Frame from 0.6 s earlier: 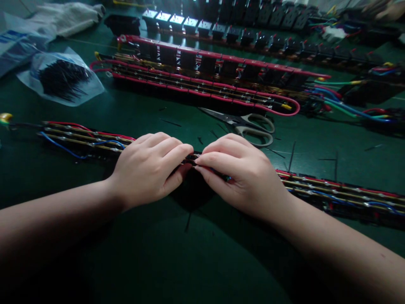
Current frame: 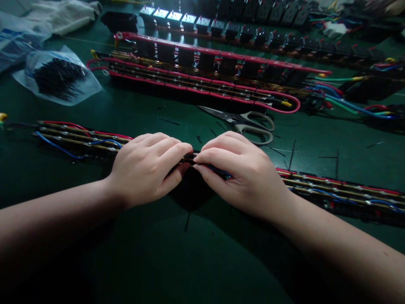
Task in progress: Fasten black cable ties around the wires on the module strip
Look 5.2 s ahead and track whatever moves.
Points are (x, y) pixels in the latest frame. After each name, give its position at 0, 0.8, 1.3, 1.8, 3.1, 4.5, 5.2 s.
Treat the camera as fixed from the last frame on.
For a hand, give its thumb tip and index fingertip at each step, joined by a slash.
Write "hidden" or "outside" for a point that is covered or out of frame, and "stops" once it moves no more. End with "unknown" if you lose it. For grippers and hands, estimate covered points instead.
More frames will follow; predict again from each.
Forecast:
black cable tie: (192, 162) (192, 162) (192, 162) (192, 162) (192, 163) (189, 162) (183, 159)
left hand: (185, 161)/(188, 151) (185, 162)/(188, 152) (184, 162)/(188, 152) (185, 162)/(188, 152) (185, 162)/(188, 152) (185, 162)/(190, 148) (179, 158)/(188, 134)

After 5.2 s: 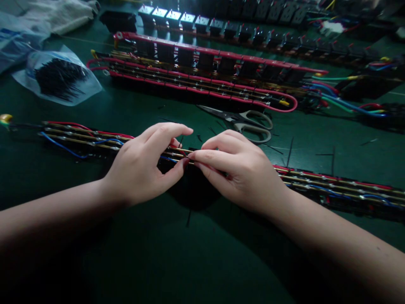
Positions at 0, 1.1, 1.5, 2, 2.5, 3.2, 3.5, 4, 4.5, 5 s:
black cable tie: (185, 157) (186, 147) (185, 147) (190, 149) (189, 147) (187, 144) (188, 143) (193, 146) (189, 144) (187, 146)
left hand: (181, 156)/(190, 133) (178, 145)/(186, 138) (178, 146)/(187, 141) (180, 154)/(192, 145) (177, 154)/(184, 148) (168, 151)/(182, 147) (168, 151)/(182, 146) (178, 148)/(186, 148) (178, 144)/(185, 146) (178, 145)/(185, 145)
right hand: (200, 162)/(192, 162) (192, 148)/(190, 152) (193, 149)/(189, 154) (193, 148)/(192, 152) (192, 149)/(187, 153) (200, 145)/(186, 152) (200, 144)/(190, 152) (200, 138)/(196, 142) (197, 144)/(187, 144) (202, 144)/(189, 148)

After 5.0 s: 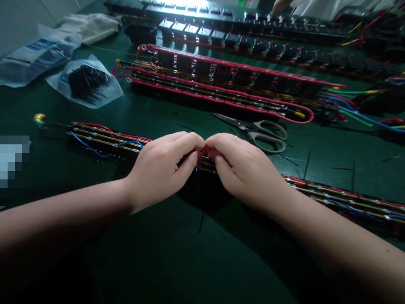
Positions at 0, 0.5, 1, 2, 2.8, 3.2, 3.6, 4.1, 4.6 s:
black cable tie: (202, 152) (202, 164) (202, 163) (202, 140) (205, 141) (199, 150) stops
left hand: (195, 150)/(201, 151) (209, 207)/(204, 208) (211, 204)/(209, 205) (195, 166)/(209, 160) (193, 161)/(202, 159) (205, 231)/(233, 232) (209, 259)/(233, 235) (212, 246)/(231, 228) (199, 222)/(225, 229)

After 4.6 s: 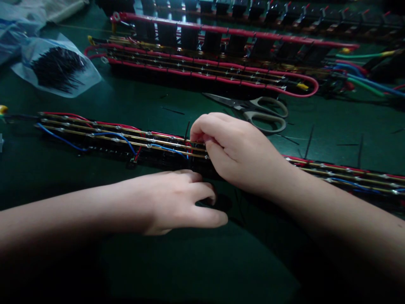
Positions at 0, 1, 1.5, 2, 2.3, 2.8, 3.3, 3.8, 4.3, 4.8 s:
left hand: (193, 210)/(221, 216) (202, 200)/(215, 204) (203, 199)/(200, 202) (200, 195)/(196, 198) (202, 197)/(199, 195) (200, 196)/(188, 200) (198, 192)/(192, 196) (186, 192)/(182, 193) (198, 187)/(187, 192) (198, 188)/(205, 194)
right hand: (213, 138)/(194, 144) (211, 138)/(193, 144) (207, 137)/(192, 144) stops

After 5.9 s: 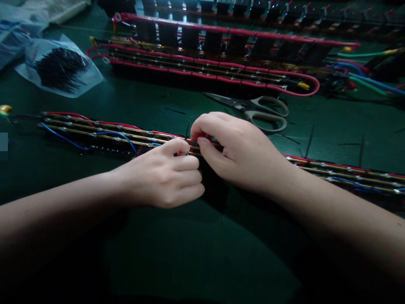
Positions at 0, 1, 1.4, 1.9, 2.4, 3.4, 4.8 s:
black cable tie: (187, 133) (189, 139) (190, 140) (190, 140) (190, 139) (189, 143) (200, 122)
left hand: (198, 177)/(189, 185) (186, 139)/(183, 142) (187, 141)/(184, 142) (185, 141)/(184, 142) (184, 139)/(185, 140) (187, 138)/(184, 142) (179, 153)/(189, 149)
right hand: (204, 136)/(192, 143) (197, 140)/(191, 144) (198, 144)/(191, 147) (199, 145)/(192, 148) (197, 144)/(192, 145) (194, 146)/(191, 153) (197, 122)/(198, 127)

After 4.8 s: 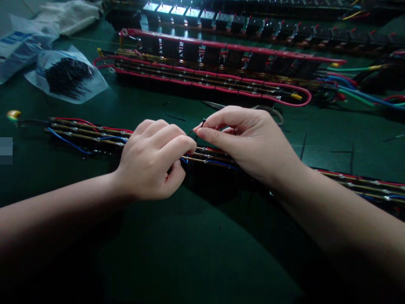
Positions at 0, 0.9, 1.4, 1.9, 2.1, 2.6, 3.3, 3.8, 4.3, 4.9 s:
black cable tie: (199, 129) (200, 129) (199, 130) (200, 133) (200, 135) (200, 137) (201, 144) stops
left hand: (178, 158)/(188, 154) (184, 156)/(192, 157) (185, 158)/(192, 156) (186, 160)/(191, 156) (188, 159)/(191, 156) (187, 154)/(192, 148) (187, 156)/(207, 134) (187, 155)/(201, 139) (177, 159)/(202, 138) (187, 162)/(202, 140)
right hand: (196, 130)/(197, 135) (193, 132)/(199, 136) (195, 132)/(198, 138) (196, 139)/(197, 145) (196, 142)/(197, 147) (196, 145)/(195, 148) (198, 147)/(195, 150) (200, 143)/(193, 145) (200, 139)/(195, 143) (202, 143)/(198, 148)

